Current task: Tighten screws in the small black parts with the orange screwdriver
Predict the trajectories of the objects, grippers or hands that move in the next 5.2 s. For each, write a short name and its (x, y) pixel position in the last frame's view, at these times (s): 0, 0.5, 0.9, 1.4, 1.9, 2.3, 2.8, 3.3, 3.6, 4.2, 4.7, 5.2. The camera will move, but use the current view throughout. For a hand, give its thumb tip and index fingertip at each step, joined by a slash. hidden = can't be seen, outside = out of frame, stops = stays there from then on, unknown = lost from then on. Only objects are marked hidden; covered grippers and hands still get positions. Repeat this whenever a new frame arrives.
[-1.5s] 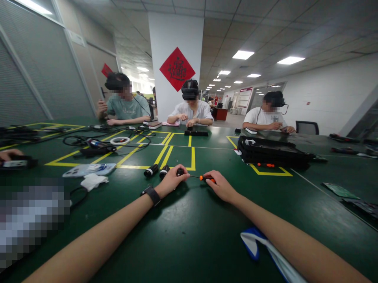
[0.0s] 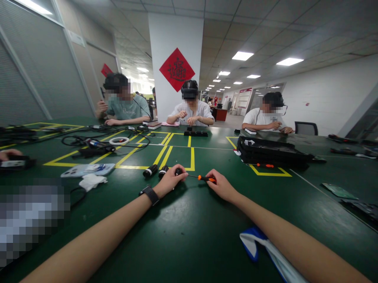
left hand: (188, 174)/(187, 173) (188, 174)/(187, 174) (188, 174)/(187, 174) (189, 175)/(187, 174) (191, 179)/(186, 175) (192, 181)/(186, 175) (192, 181)/(186, 175) (191, 181)/(186, 174) (192, 182)/(186, 175) (191, 181)/(186, 174) stops

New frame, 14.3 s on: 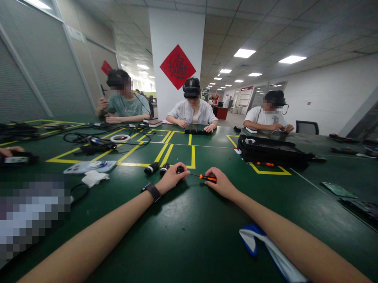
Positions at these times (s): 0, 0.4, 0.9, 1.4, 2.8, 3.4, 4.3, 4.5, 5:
right hand: (206, 183)/(206, 176) (208, 176)/(207, 180) (209, 175)/(206, 174) (209, 181)/(208, 178) (209, 176)/(206, 179) stops

